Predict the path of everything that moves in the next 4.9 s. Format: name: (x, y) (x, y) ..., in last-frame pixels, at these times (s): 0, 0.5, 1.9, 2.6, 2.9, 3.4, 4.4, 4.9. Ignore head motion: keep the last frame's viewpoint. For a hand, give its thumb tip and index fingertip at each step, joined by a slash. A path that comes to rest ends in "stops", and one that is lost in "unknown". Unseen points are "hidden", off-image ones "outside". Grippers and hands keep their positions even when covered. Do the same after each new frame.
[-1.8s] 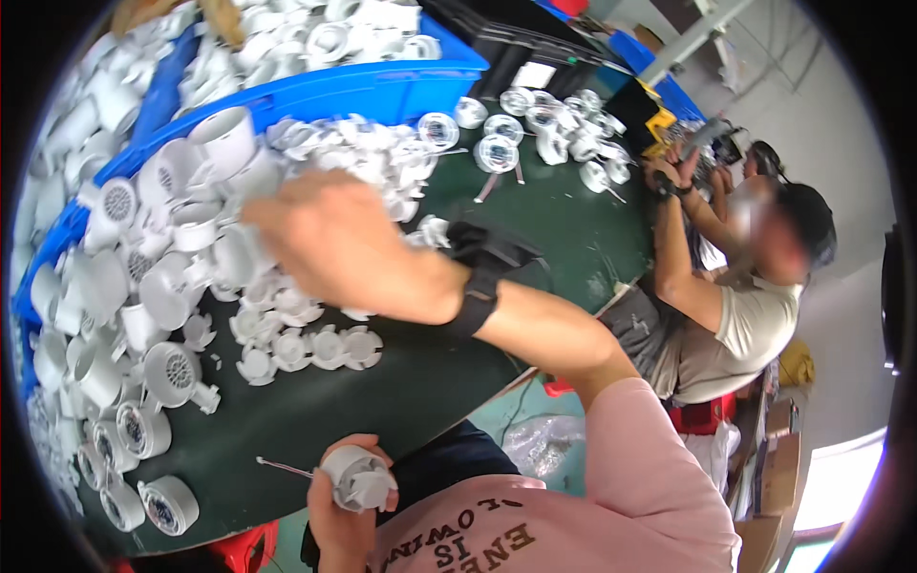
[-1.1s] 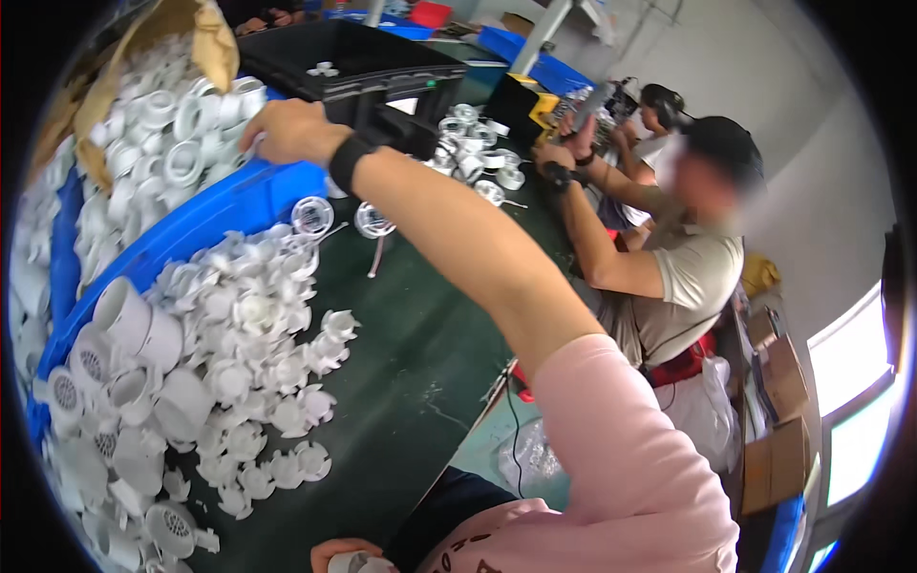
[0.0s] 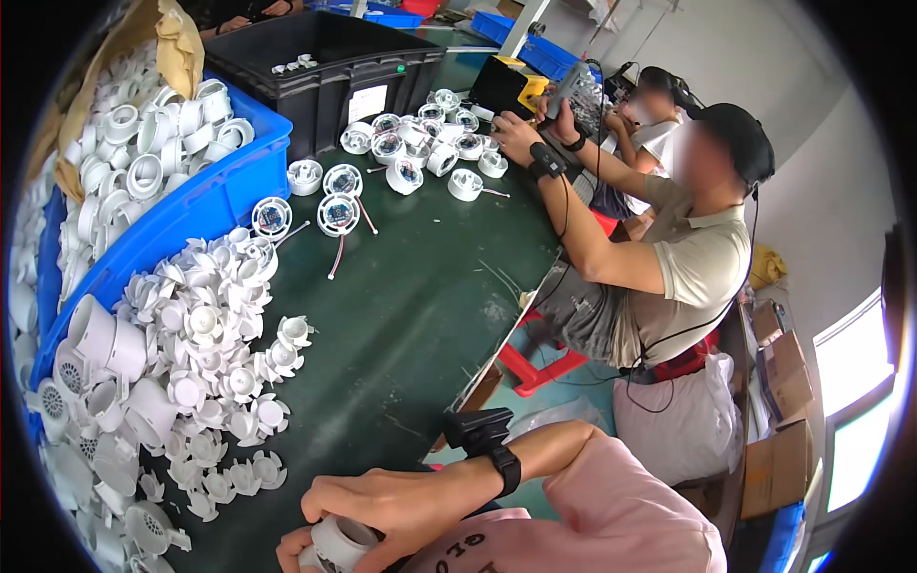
white wired motor module with fan blade: (321, 560) (331, 551) outside (372, 512) (368, 484) (370, 418) (334, 533) outside
white plastic ring shroud: (341, 541) (357, 550) (359, 562) (337, 506) (335, 488) (326, 438) hidden hidden
white grille housing with hinge: hidden hidden hidden hidden (96, 361) (269, 463) (318, 542) outside
left hand: (304, 563)/(316, 532) (308, 555)/(313, 526) outside/(316, 544) (103, 368)/(72, 365) (104, 368)/(90, 354) (228, 519)/(230, 511) (331, 561)/(268, 515) outside
right hand: outside/(313, 526) (377, 571)/(322, 538) outside/(301, 522) (370, 527)/(309, 454) (377, 480)/(310, 445) (393, 475)/(327, 370) (371, 562)/(303, 503) (389, 432)/(355, 411)

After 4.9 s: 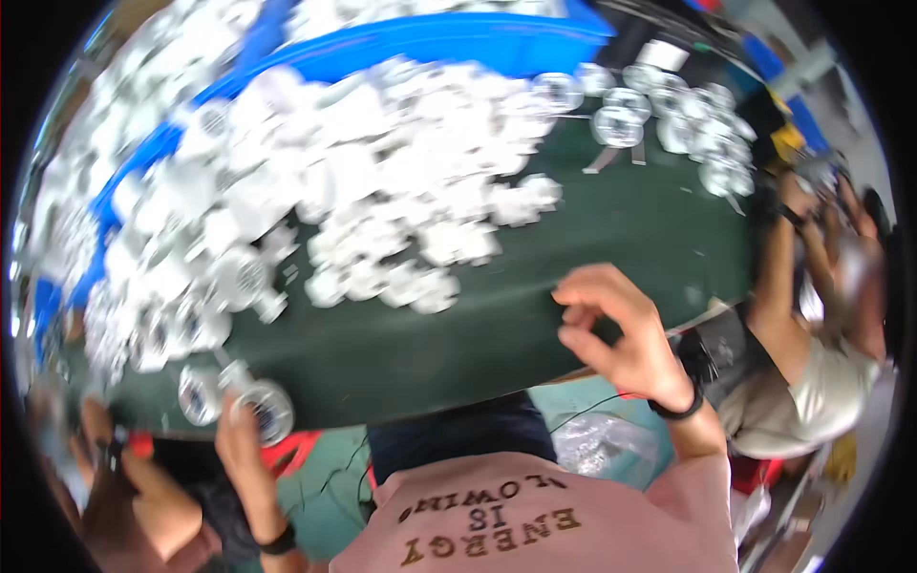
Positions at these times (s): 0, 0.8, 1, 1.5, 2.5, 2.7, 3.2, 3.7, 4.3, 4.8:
white wired motor module with fan blade: (264, 414) (191, 379) stops
white grille housing with hinge: (258, 401) (210, 376) stops
round white wired motor module: (618, 126) (553, 182) (608, 191) (619, 214) (600, 203) (592, 204) (594, 211) (590, 210) (434, 384) (352, 377)
white plastic fan blade: hidden hidden (589, 212) (580, 230) (580, 230) (580, 230) (574, 227) (567, 216) (467, 310) (360, 408)
white plastic fan blade: hidden hidden (596, 223) (599, 265) (562, 279) (554, 282) (545, 286) stops
left hand: (236, 407)/(245, 384) (305, 398)/(289, 369) (360, 416)/(349, 386) (420, 420)/(418, 389) (599, 296)/(593, 280) (558, 269)/(546, 250) (527, 410)/(536, 369) (520, 414)/(528, 369) (479, 399)/(423, 298) (312, 366)/(365, 327)
right hand: (574, 331)/(567, 291) (563, 199)/(558, 148) (612, 203)/(604, 162) (631, 225)/(619, 181) (613, 214)/(591, 178) (607, 216)/(586, 174) (605, 226)/(590, 181) (600, 225)/(590, 180) (454, 392)/(428, 344) (312, 216)/(282, 200)

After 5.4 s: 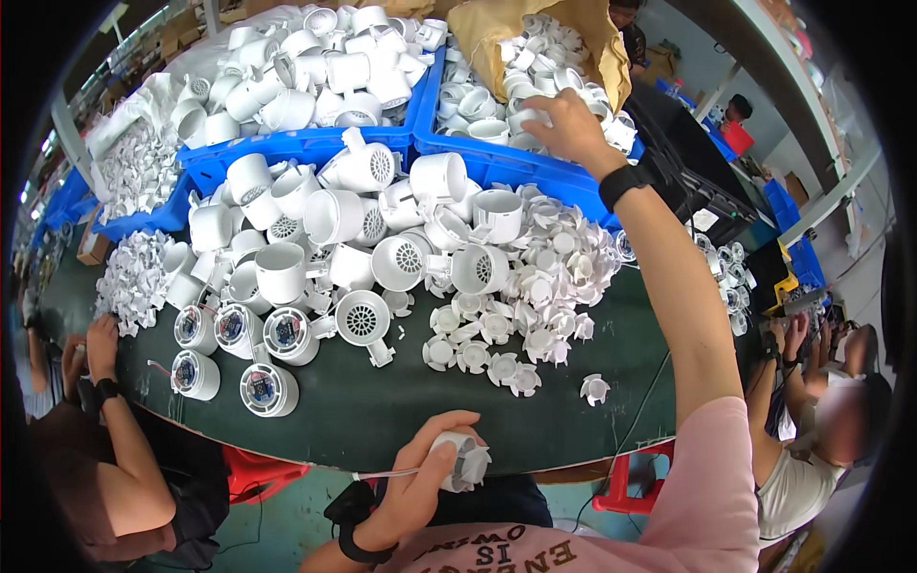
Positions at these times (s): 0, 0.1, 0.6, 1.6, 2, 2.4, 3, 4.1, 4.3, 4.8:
round white wired motor module: (450, 457) (453, 462) (436, 436) (488, 449) (504, 452) (573, 411) (577, 408) (567, 435) (549, 439) (536, 459)
white plastic fan blade: (470, 463) (476, 467) (464, 432) hidden hidden hidden hidden hidden hidden hidden
white plastic ring shroud: (533, 113) (538, 111) (505, 410) (511, 451) (523, 453) (573, 387) (581, 385) (535, 438) (522, 438) hidden
white grille housing with hinge: (480, 268) (480, 268) (480, 268) (480, 268) (480, 268) (480, 268) (472, 264) (535, 434) (510, 437) (504, 463)
left hand: (447, 440)/(470, 426) (457, 447)/(478, 427) (438, 419)/(445, 399) (487, 426)/(492, 418) (503, 432)/(507, 416) (558, 469)/(568, 372) (473, 288)/(460, 272) (556, 462)/(524, 377) (504, 429)/(502, 400) (510, 476)/(502, 424)
right hand: (531, 120)/(531, 101) (533, 117)/(539, 103) (515, 418)/(493, 370) (501, 478)/(511, 439) (503, 502)/(515, 441) (539, 421)/(584, 357) (550, 413)/(592, 369) (546, 475)/(554, 397) (534, 472)/(548, 401) (517, 506)/(529, 426)

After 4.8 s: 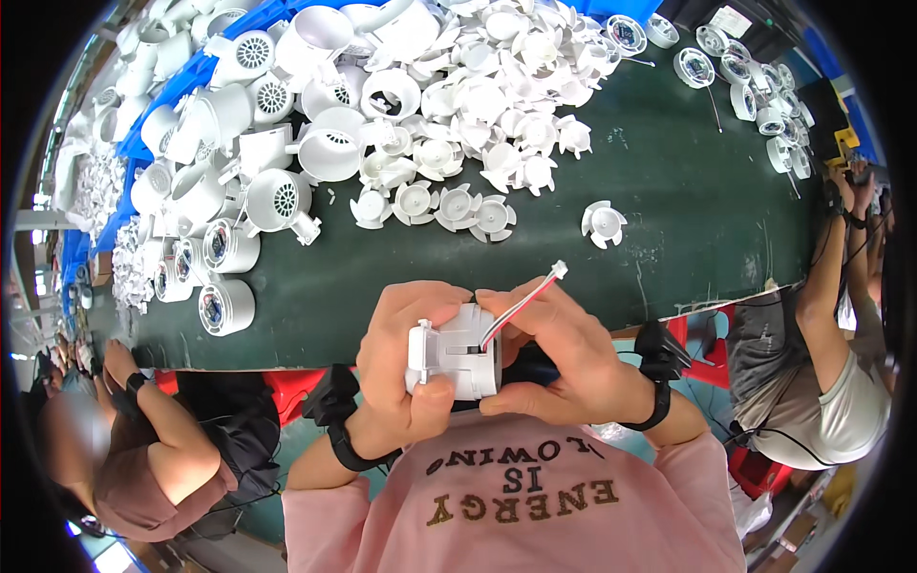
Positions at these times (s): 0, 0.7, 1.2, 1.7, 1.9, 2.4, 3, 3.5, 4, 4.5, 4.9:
round white wired motor module: (484, 352) (376, 354) (264, 336) (241, 317) stops
round white wired motor module: (693, 67) (693, 67) (689, 97) (621, 209) (626, 213) (496, 329) (400, 346) (427, 323) (428, 339) (437, 358) (443, 315)
white plastic fan blade: (603, 223) (603, 223) (603, 223) (603, 223) (604, 217) (535, 273) (428, 353) (455, 319) (453, 339) hidden hidden
white grille housing with hinge: (444, 357) (375, 329) (273, 329) (261, 313) stops
white plastic ring shroud: hidden hidden hidden hidden hidden hidden outside (484, 282) (481, 329) (479, 354) (451, 290)
left hand: (442, 381)/(442, 297) (398, 365)/(374, 291) (255, 325)/(252, 304) (262, 350)/(234, 330) (332, 340)/(315, 311) (534, 359)/(469, 254) (368, 332)/(418, 304) (382, 286)/(439, 281) (416, 328)/(437, 284) (442, 368)/(448, 298) (454, 338)/(409, 263)
right hand: (485, 413)/(486, 296) (561, 306)/(569, 231) (683, 94)/(682, 70) (627, 223)/(613, 166) (618, 225)/(614, 173) (493, 372)/(477, 240) outside (502, 345)/(470, 227) (470, 370)/(465, 293) (466, 391)/(445, 281) (485, 381)/(486, 276)

